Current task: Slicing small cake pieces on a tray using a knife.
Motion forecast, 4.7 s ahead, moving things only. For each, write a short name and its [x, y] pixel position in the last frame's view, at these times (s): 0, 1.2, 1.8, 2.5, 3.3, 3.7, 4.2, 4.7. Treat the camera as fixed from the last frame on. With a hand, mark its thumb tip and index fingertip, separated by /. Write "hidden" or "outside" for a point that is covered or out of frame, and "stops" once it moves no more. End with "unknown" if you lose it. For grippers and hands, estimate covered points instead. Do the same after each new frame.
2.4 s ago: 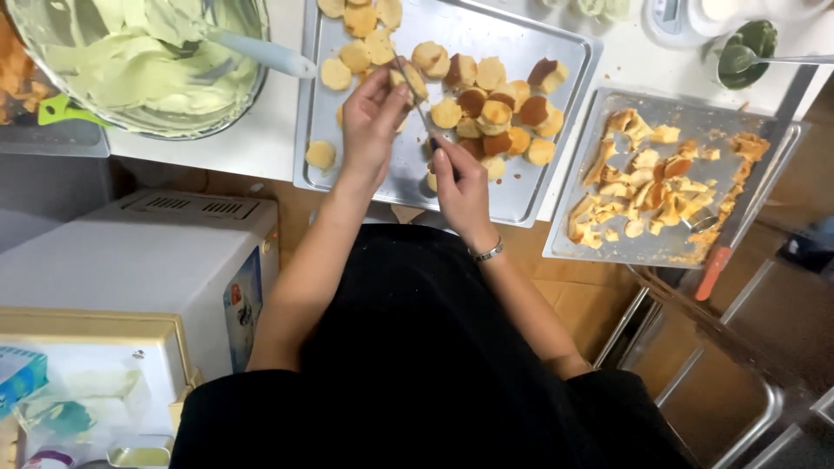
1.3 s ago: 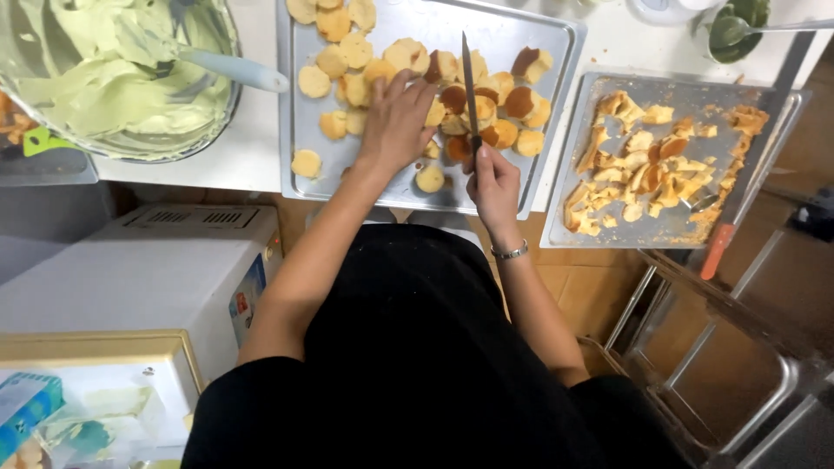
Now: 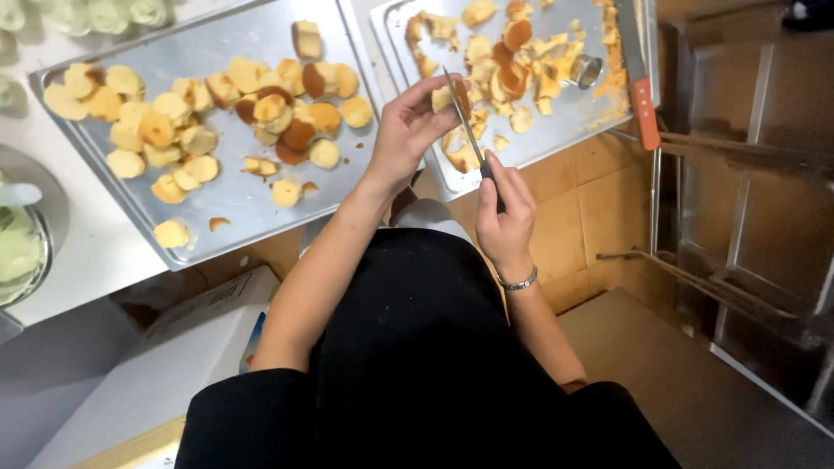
small black-handled knife: [472, 137] [527, 132] [533, 132] [445, 135] [248, 166] [215, 155] [214, 139] [213, 116]
round sponge cake piece: [447, 99] [509, 112] [510, 114] [411, 86] [188, 131] [173, 129] [159, 118] [168, 113]
left hand: [451, 112]/[455, 77] [513, 123]/[510, 98] [512, 117]/[513, 92] [417, 105]/[412, 63] [210, 145]/[190, 108] [199, 142]/[179, 107] [181, 128]/[172, 97] [180, 116]/[172, 90]
right hand: [485, 180]/[489, 152] [532, 162]/[537, 140] [535, 152]/[532, 135] [459, 165]/[452, 144] [278, 192]/[267, 171] [239, 176]/[229, 156] [242, 163]/[234, 145] [245, 145]/[242, 133]

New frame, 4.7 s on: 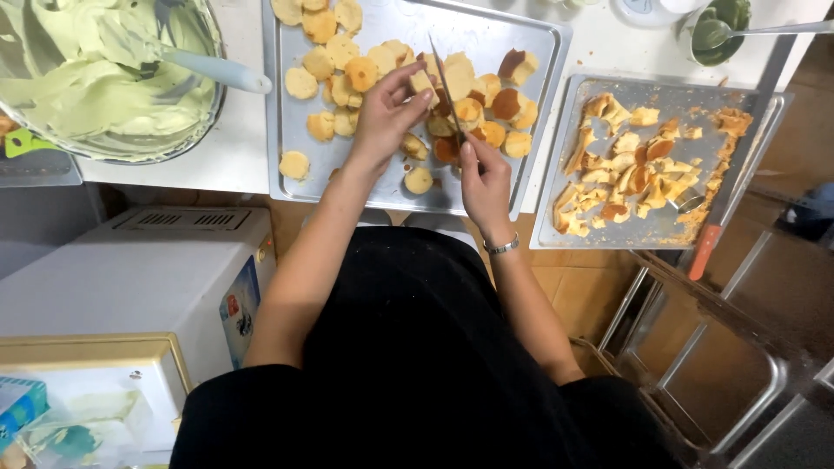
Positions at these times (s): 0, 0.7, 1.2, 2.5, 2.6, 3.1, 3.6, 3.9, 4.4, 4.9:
small black-handled knife: [451, 107] [444, 130] [437, 135] [544, 155] [548, 166] [629, 219] [666, 241] [674, 242] [678, 243] [680, 236]
round sponge cake piece: [468, 111] [468, 111] [468, 111] [468, 111] [483, 112] [598, 161] [636, 184] [638, 199] [641, 193] [642, 189]
left hand: [428, 93]/[424, 64] [423, 102]/[429, 74] [406, 96]/[412, 69] [492, 123]/[479, 86] [504, 126]/[491, 89] [619, 185]/[629, 155] [664, 209]/[679, 181] [666, 223]/[679, 196] [672, 217]/[679, 191] [680, 212]/[683, 187]
right hand: [465, 146]/[461, 132] [457, 160]/[451, 141] [446, 164]/[441, 144] [547, 198]/[534, 185] [552, 209]/[541, 195] [629, 256]/[635, 236] [660, 278]/[669, 259] [667, 272]/[678, 254] [672, 276]/[684, 258] [675, 272]/[686, 255]

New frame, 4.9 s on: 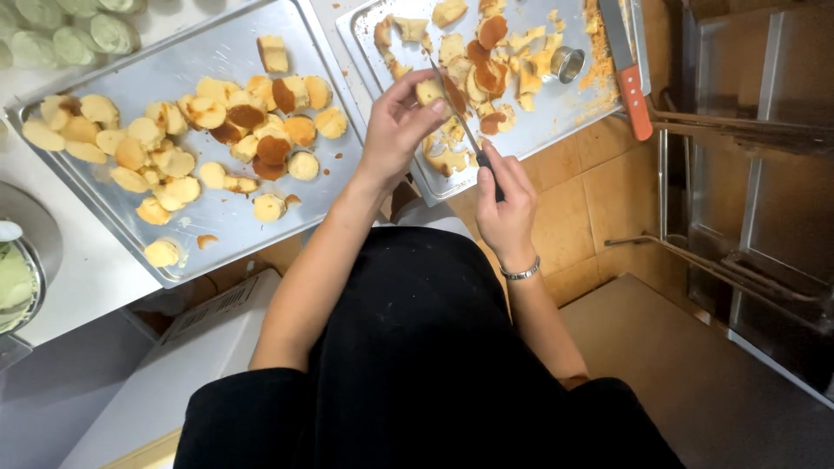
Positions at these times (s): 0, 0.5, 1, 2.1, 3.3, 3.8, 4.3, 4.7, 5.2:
small black-handled knife: [465, 128] [476, 116] [483, 113] [285, 154] [145, 186] [266, 120] [315, 137] [405, 153] [464, 148]
round sponge cake piece: [433, 92] [455, 107] [462, 94] [298, 98] [193, 152] hidden hidden hidden hidden
round sponge cake piece: hidden hidden hidden hidden [212, 159] [225, 154] [255, 120] [346, 112] [435, 100]
left hand: [439, 105]/[440, 72] [465, 121]/[468, 84] [468, 103]/[471, 72] [250, 136]/[230, 97] [133, 188]/[126, 162] [243, 166]/[221, 127] [263, 126]/[252, 100] [350, 115]/[342, 74] [439, 112]/[439, 79]
right hand: [483, 168]/[486, 143] [490, 157]/[490, 131] [491, 148]/[487, 133] [310, 179]/[298, 160] [176, 202]/[180, 192] [295, 155]/[289, 156] [347, 174]/[336, 170] [419, 182]/[415, 163] [473, 183]/[474, 160]

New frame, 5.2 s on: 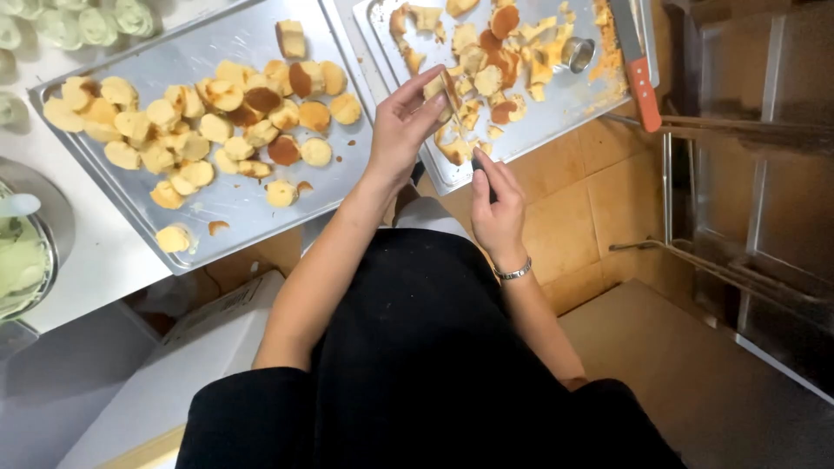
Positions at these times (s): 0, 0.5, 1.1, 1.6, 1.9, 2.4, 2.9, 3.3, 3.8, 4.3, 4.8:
small black-handled knife: [467, 137] [480, 127] [482, 107] [492, 109] [500, 95] [448, 119] [293, 135] [179, 168] [149, 165] [266, 114] [257, 134]
round sponge cake piece: [439, 89] [454, 82] [463, 86] [474, 94] [461, 85] [425, 73] [268, 103] [150, 150] [111, 161] hidden hidden
round sponge cake piece: hidden hidden hidden hidden hidden hidden hidden hidden [124, 114] [155, 106] [190, 96]
left hand: [443, 101]/[442, 70] [460, 95]/[458, 67] [468, 95]/[466, 71] [473, 92]/[476, 74] [464, 100]/[465, 67] [431, 90]/[427, 51] [279, 115]/[268, 86] [167, 158]/[157, 135] [128, 164]/[101, 149] [174, 110]/[166, 75] [171, 102]/[190, 85]
right hand: [476, 171]/[476, 149] [489, 161]/[491, 138] [490, 143]/[490, 122] [498, 139]/[498, 122] [509, 142]/[500, 135] [465, 159]/[459, 139] [311, 154]/[304, 138] [203, 184]/[198, 171] [187, 187]/[202, 195] [296, 145]/[287, 156] [287, 166]/[279, 149]

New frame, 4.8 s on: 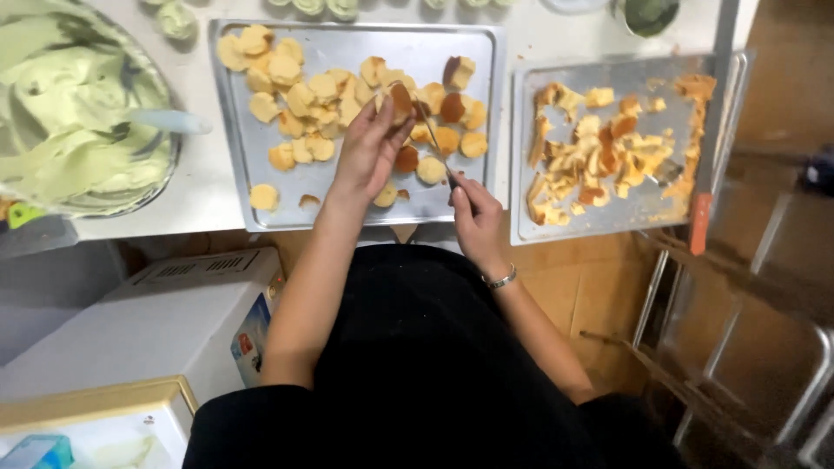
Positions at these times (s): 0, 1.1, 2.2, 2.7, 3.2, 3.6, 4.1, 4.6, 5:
small black-handled knife: [439, 154] [587, 187] [623, 210] [629, 207] [618, 205] [598, 211] [527, 176] [399, 161] [348, 139]
round sponge cake piece: [395, 103] [567, 139] [606, 181] [612, 180] [603, 172] [590, 153] [506, 138] [379, 137] [335, 135]
left hand: [386, 104]/[399, 94] [570, 151]/[575, 126] [614, 189]/[617, 174] [622, 187]/[623, 171] [603, 179]/[611, 154] [594, 166]/[597, 136] [513, 147]/[511, 118] [380, 145]/[376, 120] [341, 145]/[330, 123]
right hand: [456, 189]/[450, 172] [588, 226]/[591, 207] [620, 238]/[622, 221] [624, 231]/[627, 214] [618, 238]/[616, 221] [601, 236]/[598, 218] [536, 207]/[536, 187] [418, 185]/[412, 168] [370, 168]/[368, 159]

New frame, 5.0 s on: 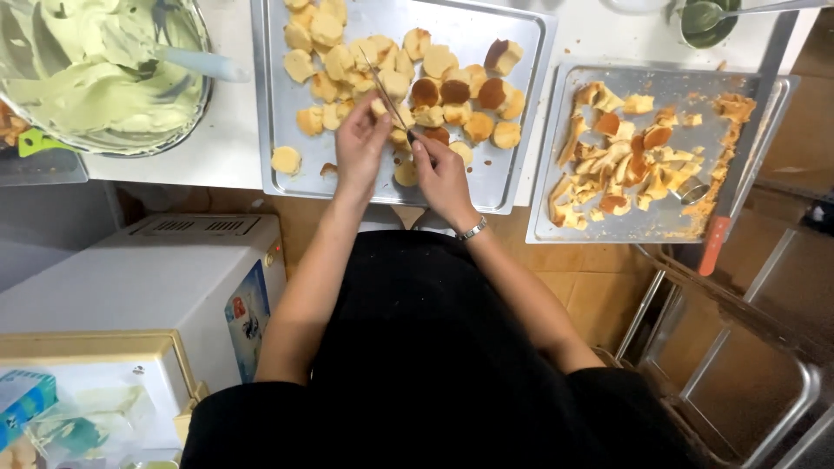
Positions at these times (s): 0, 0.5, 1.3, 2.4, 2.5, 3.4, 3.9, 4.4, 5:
small black-handled knife: [396, 111] [494, 130] [587, 181] [680, 215] [677, 218] [671, 217] [656, 216] [617, 190] [454, 134]
round sponge cake piece: [425, 92] [472, 107] [564, 136] [659, 174] [659, 167] [651, 194] [643, 167] [600, 149] [437, 112]
left hand: [388, 115]/[379, 91] [434, 114]/[431, 78] [584, 161]/[583, 112] [677, 192]/[685, 164] [680, 182]/[684, 157] [668, 209]/[669, 190] [658, 187]/[664, 153] [608, 167]/[616, 133] [442, 127]/[439, 96]
right hand: [415, 144]/[412, 134] [505, 174]/[488, 171] [589, 222]/[585, 202] [673, 248]/[684, 227] [670, 254]/[680, 233] [664, 246]/[667, 230] [652, 249]/[655, 230] [618, 217]/[618, 198] [471, 162]/[470, 145]

